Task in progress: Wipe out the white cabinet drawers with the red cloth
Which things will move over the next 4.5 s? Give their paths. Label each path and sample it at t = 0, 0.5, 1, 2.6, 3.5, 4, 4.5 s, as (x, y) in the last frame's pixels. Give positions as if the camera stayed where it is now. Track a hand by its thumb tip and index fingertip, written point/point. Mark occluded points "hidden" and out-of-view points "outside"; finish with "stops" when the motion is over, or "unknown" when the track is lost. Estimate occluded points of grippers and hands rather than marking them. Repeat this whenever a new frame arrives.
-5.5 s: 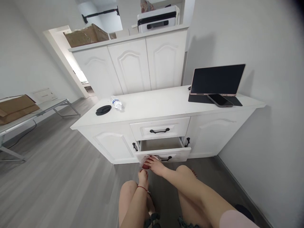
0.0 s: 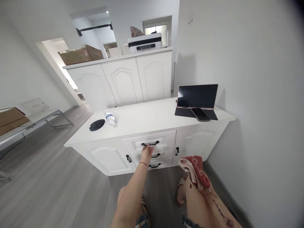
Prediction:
red cloth: hidden hidden hidden (140, 146) (164, 160) (158, 155) (151, 150)
white drawer with black handle: (150, 142) (151, 147) (152, 158) hidden (154, 170) stops
left hand: (149, 144)/(146, 146) (151, 152)/(147, 155) (152, 166)/(149, 168) unknown

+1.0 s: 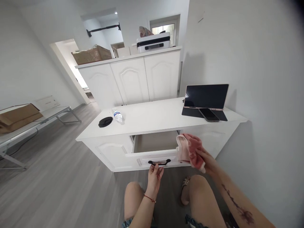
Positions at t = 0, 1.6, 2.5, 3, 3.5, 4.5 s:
red cloth: hidden (146, 144) (170, 159) (164, 154) (158, 148) (169, 149)
white drawer with black handle: (158, 156) hidden (159, 167) (159, 169) (159, 167) (156, 153)

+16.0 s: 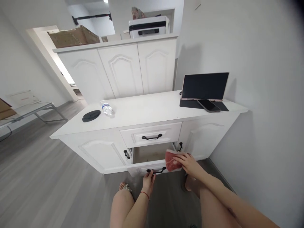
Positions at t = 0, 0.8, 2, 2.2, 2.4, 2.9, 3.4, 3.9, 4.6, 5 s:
red cloth: (172, 161) (139, 165) (169, 167) (171, 165) (174, 168) (158, 167) (141, 166) (170, 159) (195, 160) (190, 159)
white drawer with black handle: (154, 165) (158, 163) (156, 164) (156, 163) (156, 163) (156, 163) (157, 163) (154, 162) (155, 156) (154, 153)
left hand: (152, 171)/(150, 172) (144, 176)/(144, 175) (153, 174)/(150, 174) (152, 174)/(150, 173) (153, 175)/(151, 173) (139, 176)/(137, 176) (136, 179)/(136, 179) (154, 169)/(152, 168) (153, 161)/(150, 160) (153, 155)/(149, 156)
right hand: (183, 164)/(172, 157) (143, 170)/(135, 166) (173, 170)/(168, 169) (177, 171)/(171, 166) (170, 171)/(172, 167) unknown

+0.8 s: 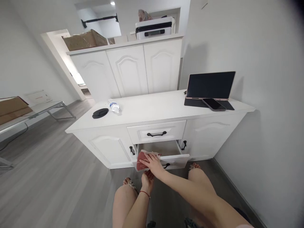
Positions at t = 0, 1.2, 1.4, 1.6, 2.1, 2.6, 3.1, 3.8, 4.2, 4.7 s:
red cloth: (144, 160) (173, 163) (175, 162) (177, 165) (162, 163) (146, 161) (174, 156) (198, 157) (194, 156) (188, 156)
white drawer with black handle: (162, 159) (160, 159) (160, 159) (160, 159) (160, 159) (161, 159) (158, 158) (159, 153) (158, 150) (157, 148)
left hand: (148, 171)/(148, 169) (157, 169)/(154, 169) (157, 170)/(155, 168) (157, 169)/(155, 168) (144, 170)/(142, 170) (141, 173)/(141, 173) (158, 165)/(156, 164) (157, 157)/(154, 157) (157, 152)/(153, 152) (156, 149)/(156, 151)
right hand: (147, 165)/(140, 160) (177, 166)/(172, 165) (180, 167)/(174, 162) (173, 167)/(175, 164) unknown

